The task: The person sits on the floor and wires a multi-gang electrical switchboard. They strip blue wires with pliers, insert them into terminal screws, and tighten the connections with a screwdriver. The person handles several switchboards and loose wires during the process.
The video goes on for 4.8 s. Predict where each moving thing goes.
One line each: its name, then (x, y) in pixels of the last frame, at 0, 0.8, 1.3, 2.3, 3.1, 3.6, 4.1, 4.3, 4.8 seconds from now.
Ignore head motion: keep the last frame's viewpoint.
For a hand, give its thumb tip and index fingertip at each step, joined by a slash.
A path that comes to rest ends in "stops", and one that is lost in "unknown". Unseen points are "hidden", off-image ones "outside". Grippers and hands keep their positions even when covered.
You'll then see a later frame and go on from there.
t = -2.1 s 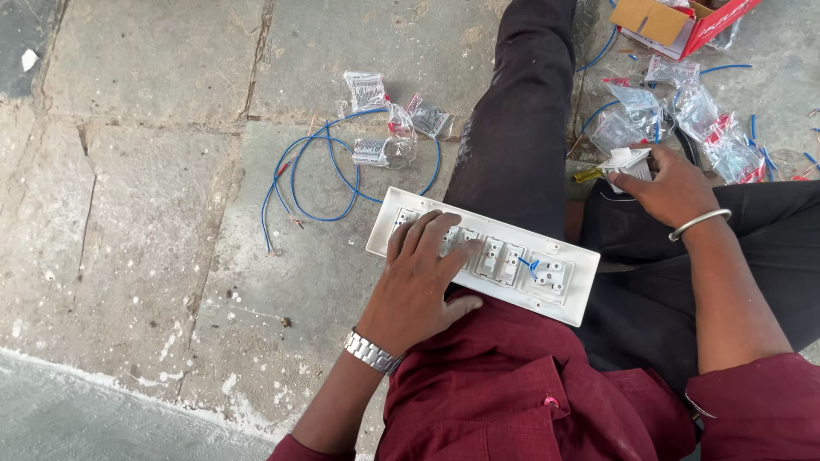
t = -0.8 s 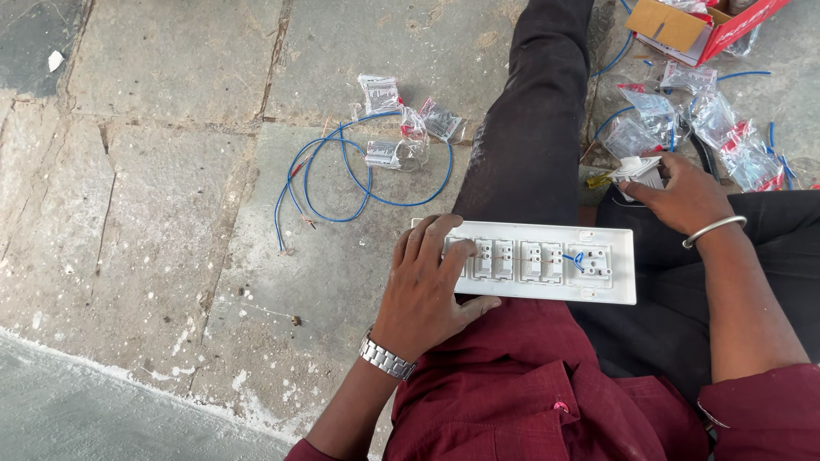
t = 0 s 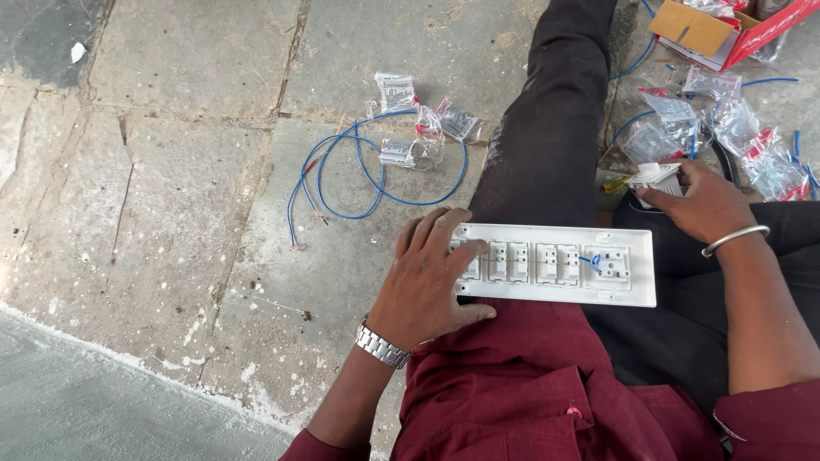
long white switchboard: (545, 264) (534, 257) (526, 246) (593, 267) hidden hidden hidden (641, 236) (739, 142)
small white switch module: (655, 178) (664, 149) (674, 143) (807, 148) outside outside outside stops
left hand: (489, 316)/(480, 250) (540, 304)/(529, 214) (617, 204)/(618, 131) (613, 242)/(610, 214) unknown
right hand: (640, 194)/(666, 167) (658, 169)/(670, 132) (670, 173)/(670, 115) (791, 162)/(810, 126) outside outside outside outside (818, 156)/(777, 164)

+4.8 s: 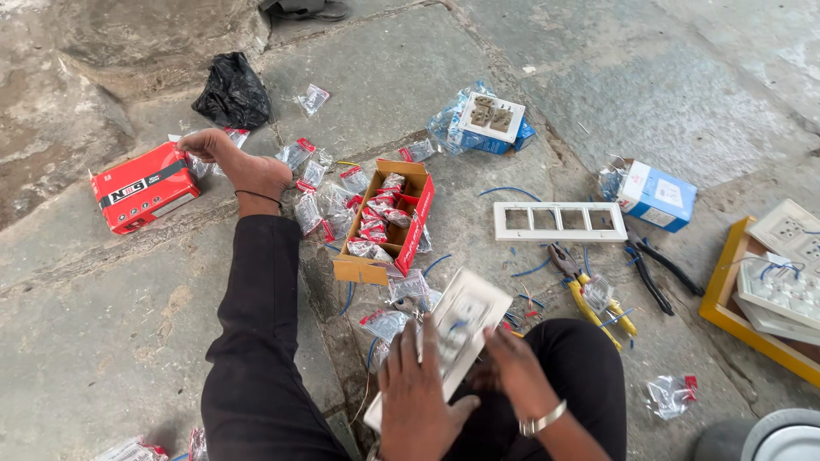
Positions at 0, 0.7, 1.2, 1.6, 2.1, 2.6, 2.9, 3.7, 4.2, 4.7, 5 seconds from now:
long white switchboard: (442, 348) (429, 314) (439, 311) (426, 287) (421, 299) (427, 320) (427, 322) (426, 331) stops
square white socket plate: (492, 117) (492, 117) (492, 117) (498, 120) (508, 156) (556, 253) (541, 255) (443, 389) (369, 376) (372, 368) (325, 357)
left hand: (464, 400)/(415, 316) (406, 386)/(377, 326) (420, 385)/(385, 332) (292, 130)/(213, 85) (360, 253)/(308, 218) (433, 385)/(405, 350) (435, 390)/(412, 357) (389, 367)/(416, 355) (313, 374)/(339, 370) (305, 380)/(335, 356) (262, 392)/(304, 352)
right hand: (489, 330)/(475, 336) (445, 329)/(462, 328) (499, 264)/(503, 265) (526, 137)/(527, 137) (522, 183)/(535, 183) (590, 246)/(589, 232) (568, 271)/(564, 244) (496, 382)/(488, 360) (455, 382)/(466, 350) (459, 397)/(482, 346) (458, 384)/(461, 358)

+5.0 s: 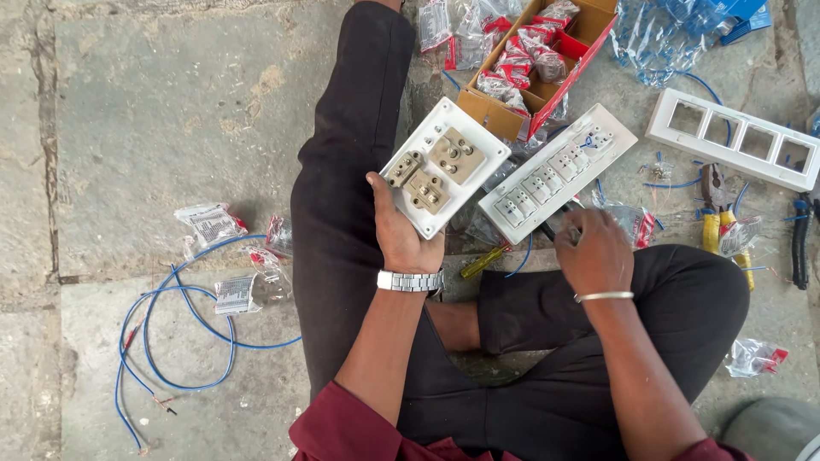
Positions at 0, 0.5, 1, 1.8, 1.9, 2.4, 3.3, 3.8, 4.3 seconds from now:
square white socket plate: (439, 166) (434, 172) (438, 174) (524, 235) (533, 246) (544, 256) (550, 251) (554, 252) (548, 249)
yellow screwdriver: (486, 261) (486, 261) (486, 261) (662, 273) (675, 276) (594, 302) (597, 296) (603, 294) (591, 290)
left hand: (371, 179)/(415, 155) (361, 185)/(399, 161) (368, 185)/(408, 162) (496, 256)/(522, 200) (509, 248)/(529, 215) (546, 260)/(516, 222) (553, 268)/(523, 231) (551, 275)/(527, 231) (550, 275)/(524, 230)
right hand: (556, 239)/(570, 216) (530, 248)/(532, 238) (516, 267)/(513, 249) (677, 287)/(679, 273) (694, 296)/(686, 277) (589, 308)/(595, 289) (595, 302)/(596, 298) (591, 312)/(597, 280) (587, 310)/(599, 289)

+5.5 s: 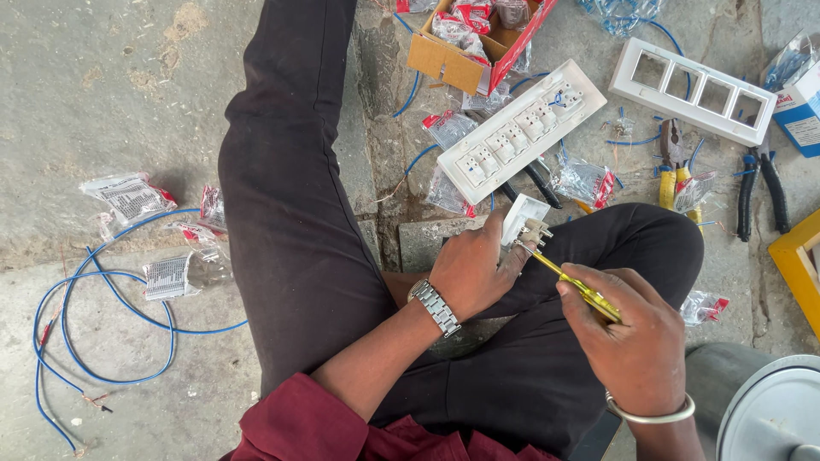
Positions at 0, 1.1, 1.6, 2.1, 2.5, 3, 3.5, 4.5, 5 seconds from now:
yellow screwdriver: (577, 286) (576, 286) (574, 286) (590, 276) (597, 277) (597, 276) (578, 268) (591, 279) (587, 276)
right hand: (564, 287)/(570, 265) (568, 294)/(586, 267) (568, 295)/(578, 274) (582, 284)/(588, 264) (580, 286)/(585, 266) (582, 281)/(583, 262) (574, 289)/(579, 259) (573, 288)/(586, 265) (581, 285)/(592, 265)

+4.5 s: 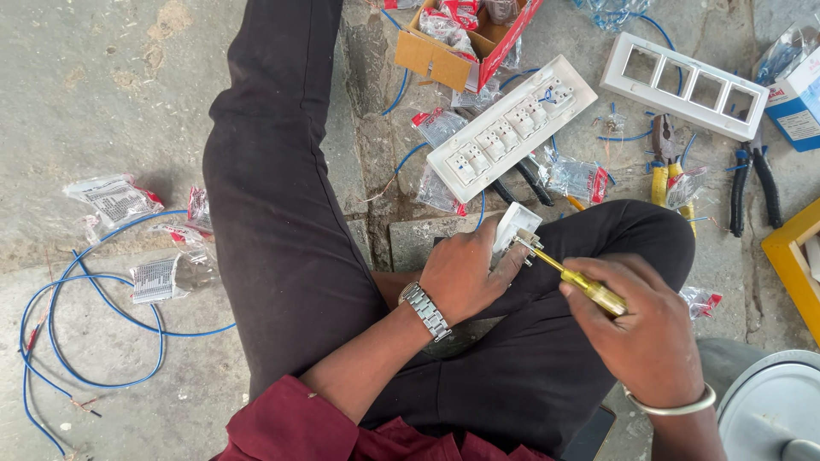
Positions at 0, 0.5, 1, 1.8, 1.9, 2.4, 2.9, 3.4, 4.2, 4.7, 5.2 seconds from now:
square white socket plate: (516, 234) (517, 235) (519, 236) (519, 237) (520, 237) (499, 296) (488, 316) (456, 322) stops
yellow screwdriver: (577, 279) (573, 274) (563, 278) (568, 280) (574, 281) (641, 192) (601, 158) (583, 186) stops
black-handled pliers: (521, 182) (521, 182) (521, 182) (521, 182) (521, 182) (521, 182) (521, 182) (527, 187) (520, 193) (486, 174) (465, 178)
short blue wire: (410, 154) (410, 154) (410, 154) (410, 154) (410, 154) (410, 154) (410, 154) (410, 154) (386, 151) (360, 151) (360, 151)
left hand: (523, 252)/(500, 216) (524, 253)/(498, 216) (527, 253)/(500, 222) (526, 255)/(499, 222) (525, 254)/(499, 224) (494, 295)/(459, 266) (474, 312)/(443, 251) (485, 242)/(481, 241) (469, 171)/(480, 165) (430, 156)/(431, 146) (423, 160)/(418, 154)
right hand: (566, 286)/(579, 263) (574, 283)/(585, 263) (577, 281)/(580, 261) (572, 287)/(582, 262) (577, 290)/(585, 267) (555, 236)/(561, 221) (561, 183)/(583, 167) (504, 211)/(538, 164) (538, 228)/(500, 222) (490, 255)/(461, 203) (488, 237)/(484, 165)

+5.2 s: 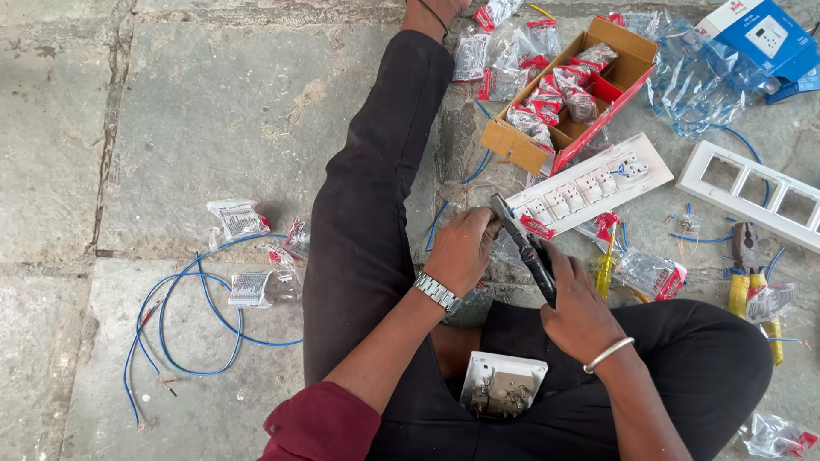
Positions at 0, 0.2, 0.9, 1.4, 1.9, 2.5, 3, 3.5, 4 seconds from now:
black-handled pliers: (528, 250) (523, 250) (528, 251) (559, 238) (532, 247) (537, 273) stops
short blue wire: (438, 218) (436, 216) (450, 203) (464, 200) (479, 197) hidden hidden (400, 269) (399, 268)
left hand: (493, 231)/(489, 225) (488, 232)/(486, 228) (514, 251)/(496, 233) (568, 259)/(529, 247) (475, 206)/(479, 214) (515, 236)/(512, 252) (524, 255)/(521, 254) (521, 253)/(527, 248) (522, 252)/(530, 245)
right hand: (548, 309)/(549, 242) (549, 306)/(550, 241) (545, 299)/(550, 245) (560, 249)/(567, 243) (552, 270)/(561, 244) (542, 252)/(559, 224) (544, 252)/(544, 245) (542, 257)/(545, 251) (538, 263)/(544, 256)

